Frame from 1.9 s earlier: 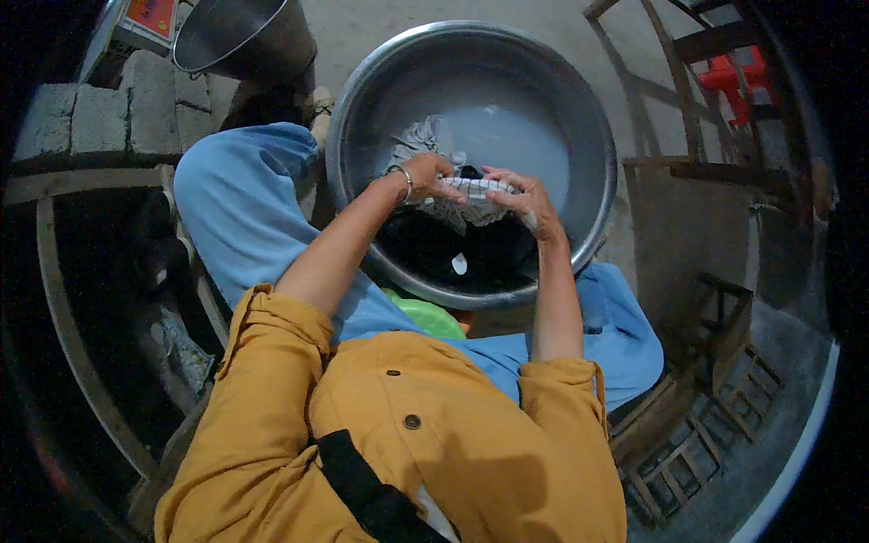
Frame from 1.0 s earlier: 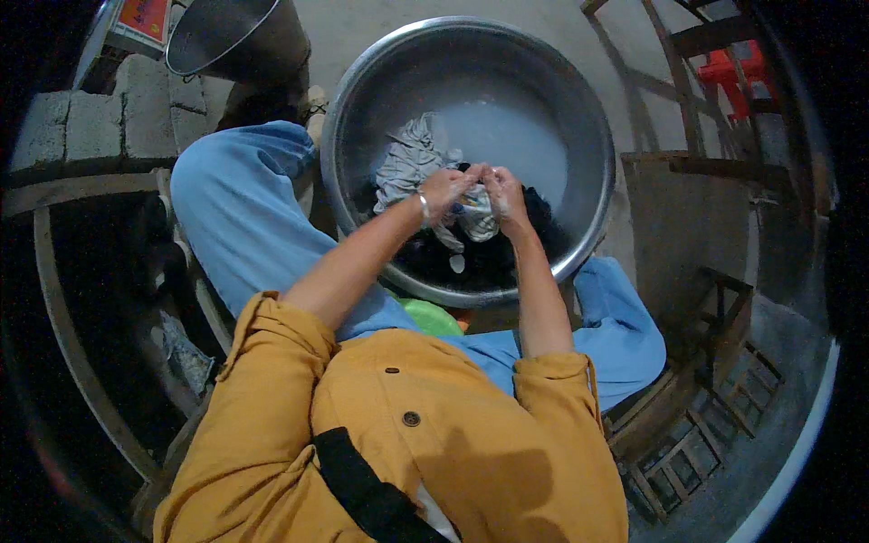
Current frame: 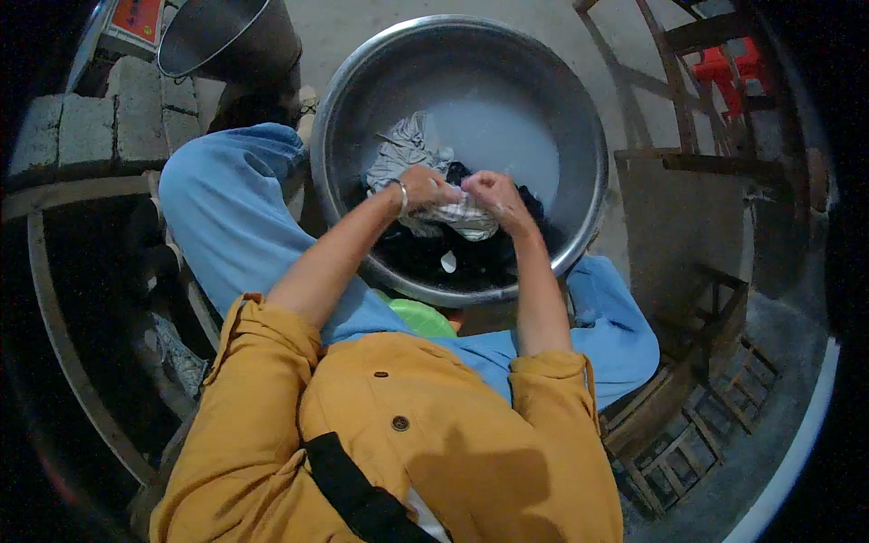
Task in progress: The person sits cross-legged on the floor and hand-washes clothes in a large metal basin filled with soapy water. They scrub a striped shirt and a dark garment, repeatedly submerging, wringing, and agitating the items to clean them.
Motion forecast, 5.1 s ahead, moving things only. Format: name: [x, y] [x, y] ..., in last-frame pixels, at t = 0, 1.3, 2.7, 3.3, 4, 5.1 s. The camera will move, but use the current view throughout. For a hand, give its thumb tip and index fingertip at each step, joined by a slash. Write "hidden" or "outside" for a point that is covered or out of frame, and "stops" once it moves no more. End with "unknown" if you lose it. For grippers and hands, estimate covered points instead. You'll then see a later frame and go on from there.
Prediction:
white striped garment: [464, 216] [462, 199] [462, 206] [450, 182] [432, 232] [448, 190]
left hand: [461, 191]/[449, 195] [452, 160]/[452, 174] [463, 172]/[453, 165] [456, 158]/[460, 162] [464, 177]/[467, 196] [450, 163]/[443, 178]
right hand: [465, 187]/[474, 198] [503, 163]/[489, 180] [487, 167]/[475, 179] [478, 170]/[473, 161] [457, 181]/[460, 183] [479, 173]/[479, 174]

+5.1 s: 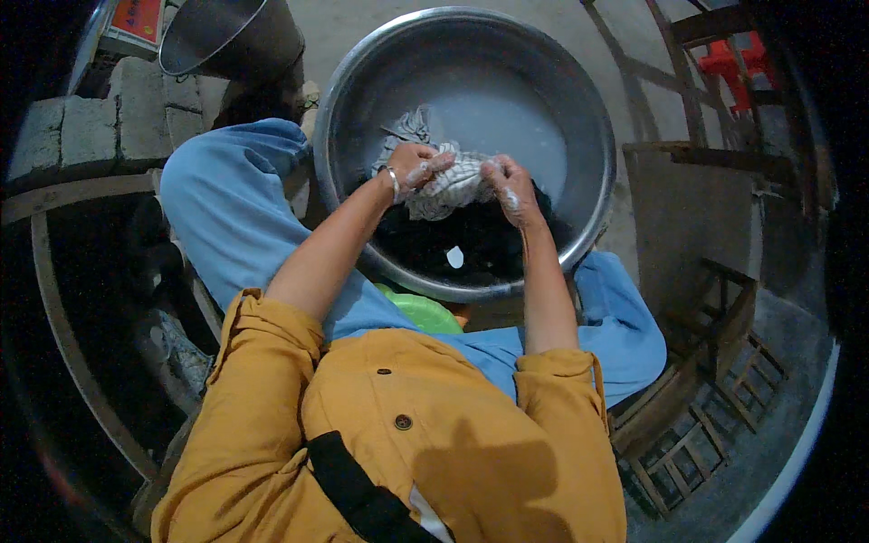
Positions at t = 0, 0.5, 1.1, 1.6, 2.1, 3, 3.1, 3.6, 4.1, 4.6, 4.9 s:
white striped garment: [452, 183] [437, 191] [467, 173] [460, 217] [458, 189] [464, 198] [458, 189] [451, 205] [452, 178] [449, 189] [448, 181]
left hand: [454, 156]/[447, 171] [452, 159]/[461, 179] [454, 171]/[447, 175] [472, 172]/[476, 189] [457, 179]/[443, 171] [467, 149]/[474, 170] [459, 147]/[455, 162] [463, 151]/[468, 170] [460, 157]/[462, 170] [449, 144]/[456, 160] [457, 160]/[466, 178]
right hand: [483, 165]/[483, 167] [433, 179]/[437, 182] [502, 150]/[497, 155] [466, 171]/[472, 182] [488, 168]/[484, 174] [479, 159]/[471, 175] [474, 171]/[473, 183] [454, 164]/[455, 165] [433, 171]/[438, 175] [458, 169]/[461, 161] [428, 190]/[431, 178]

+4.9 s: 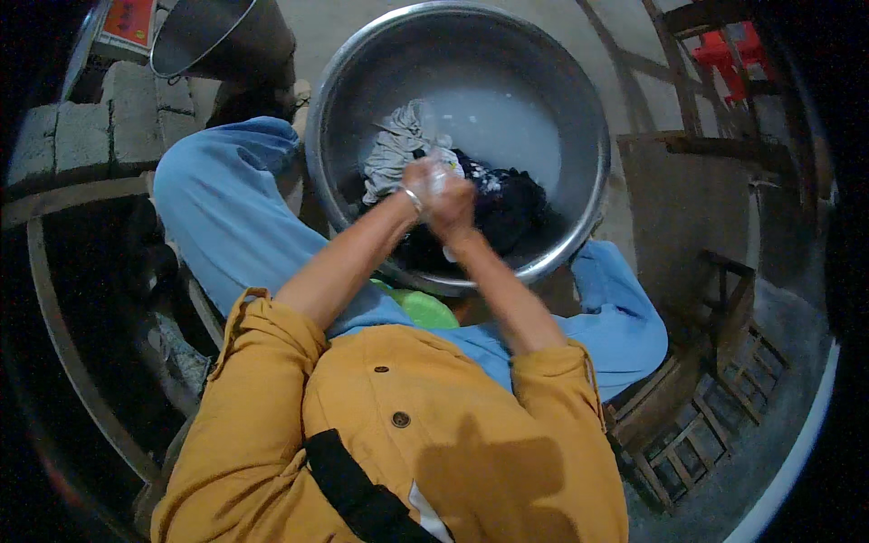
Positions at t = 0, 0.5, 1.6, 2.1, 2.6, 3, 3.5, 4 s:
white striped garment: [444, 174] [456, 182] [436, 209] [437, 195] [447, 208] [432, 191] [450, 164] [442, 195]
left hand: [452, 152]/[461, 170] [449, 149]/[455, 161] [449, 161]/[452, 181] [462, 186]/[454, 188] [452, 169]/[447, 185] [456, 182]/[446, 186] [430, 136]/[432, 144] [460, 163]/[465, 179]
right hand: [424, 182]/[426, 171] [477, 144]/[476, 153] [440, 162]/[446, 163] [470, 142]/[471, 165] [455, 159]/[455, 160] [449, 152]/[449, 154] [472, 144]/[470, 138] [445, 167]/[447, 171]

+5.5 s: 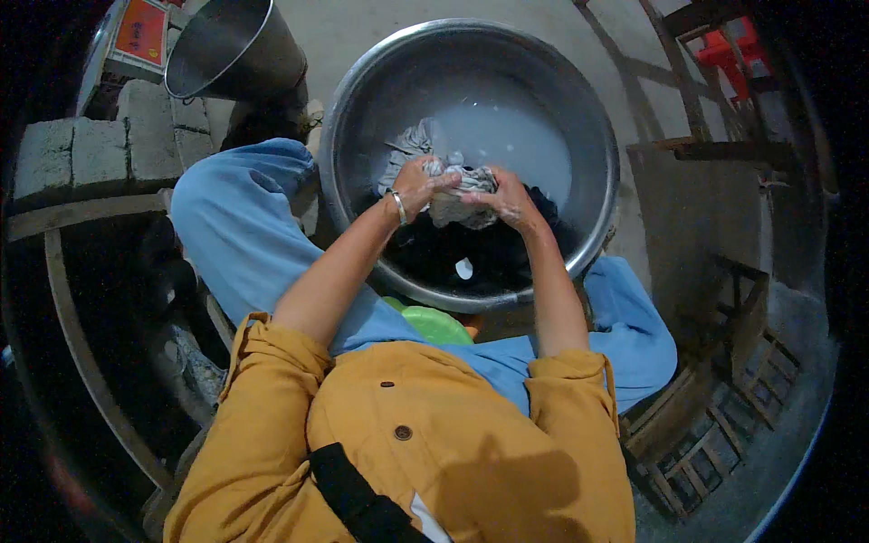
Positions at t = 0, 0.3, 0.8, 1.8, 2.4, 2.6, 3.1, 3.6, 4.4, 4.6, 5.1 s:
white striped garment: [459, 195] [459, 186] [449, 219] [453, 209] [438, 202] [461, 217] [455, 203] [446, 218] [463, 187] [453, 205] [464, 211]
left hand: [460, 175]/[447, 179] [448, 160]/[452, 167] [464, 188]/[463, 196] [459, 186]/[467, 192] [433, 139]/[452, 166] [461, 182]/[472, 200] [460, 165]/[464, 181] [456, 181]/[459, 196] [449, 168]/[446, 177] [445, 159]/[455, 174] [469, 173]/[471, 193]
right hand: [467, 195]/[473, 184] [483, 177]/[479, 167] [446, 183]/[450, 190] [463, 181]/[464, 181] [427, 183]/[431, 172] [446, 178]/[450, 180] [463, 194]/[469, 202] [440, 181]/[449, 182] [494, 171]/[493, 160] [468, 174]/[467, 170] [466, 167]/[461, 176]

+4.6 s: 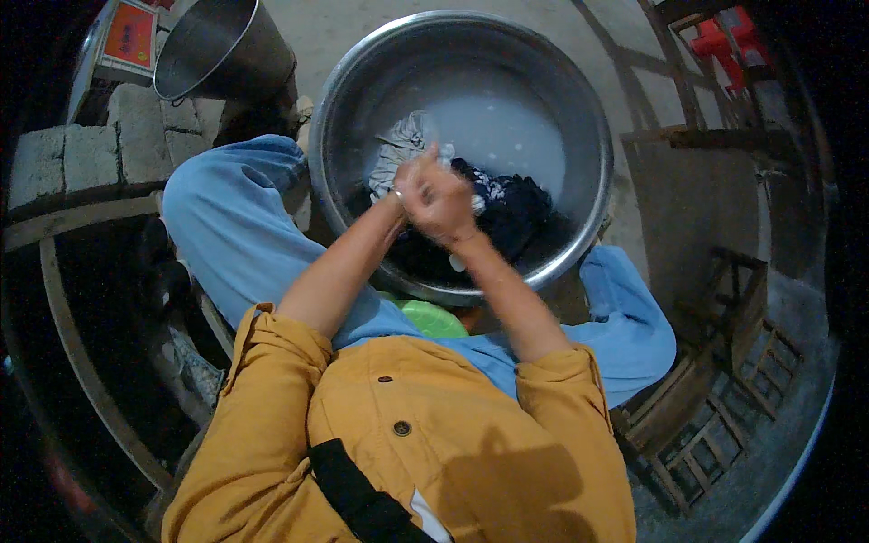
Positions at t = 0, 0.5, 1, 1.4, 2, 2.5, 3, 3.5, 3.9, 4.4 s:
white striped garment: [448, 197] [459, 202] [454, 176] [454, 205] [455, 177] [437, 218] [453, 181] [454, 206] [451, 194] [442, 175]
left hand: [439, 151]/[449, 165] [463, 164]/[466, 184] [442, 145]/[444, 158] [462, 179]/[465, 192] [445, 149]/[434, 171] [459, 176]/[465, 183] [450, 185]/[441, 190] [459, 164]/[458, 190] [466, 193]/[457, 196] [436, 153]/[451, 168]
right hand: [463, 165]/[461, 161] [460, 158]/[455, 167] [484, 149]/[483, 141] [416, 190]/[420, 185] [476, 158]/[474, 151] [447, 167]/[454, 164] [483, 166]/[490, 169] [441, 179]/[450, 186] [487, 154]/[478, 159] [438, 161]/[449, 153]

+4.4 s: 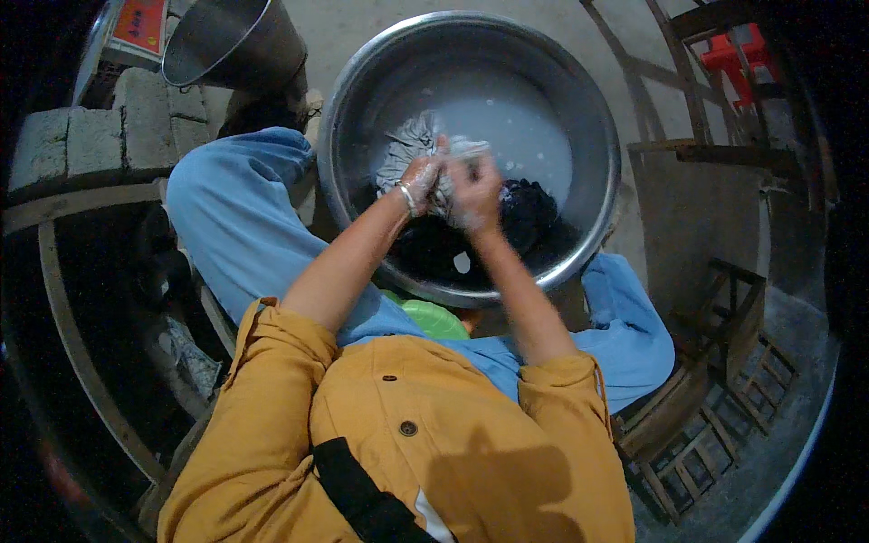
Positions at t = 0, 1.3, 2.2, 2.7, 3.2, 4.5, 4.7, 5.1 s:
white striped garment: [452, 176] [469, 204] [474, 177] [450, 201] [466, 179] [492, 192] [487, 177] [471, 198]
left hand: [447, 154]/[461, 170] [469, 178]/[473, 194] [468, 176]/[461, 181] [465, 180]/[464, 192] [467, 166]/[468, 169] [481, 184]/[484, 180] [473, 150]/[480, 154] [484, 174]/[475, 181]
right hand: [451, 162]/[461, 154] [466, 171]/[471, 180] [519, 160]/[518, 161] [456, 179]/[457, 181] [487, 155]/[487, 160] [516, 149]/[502, 149] [521, 149]/[505, 147] [467, 164]/[474, 177]

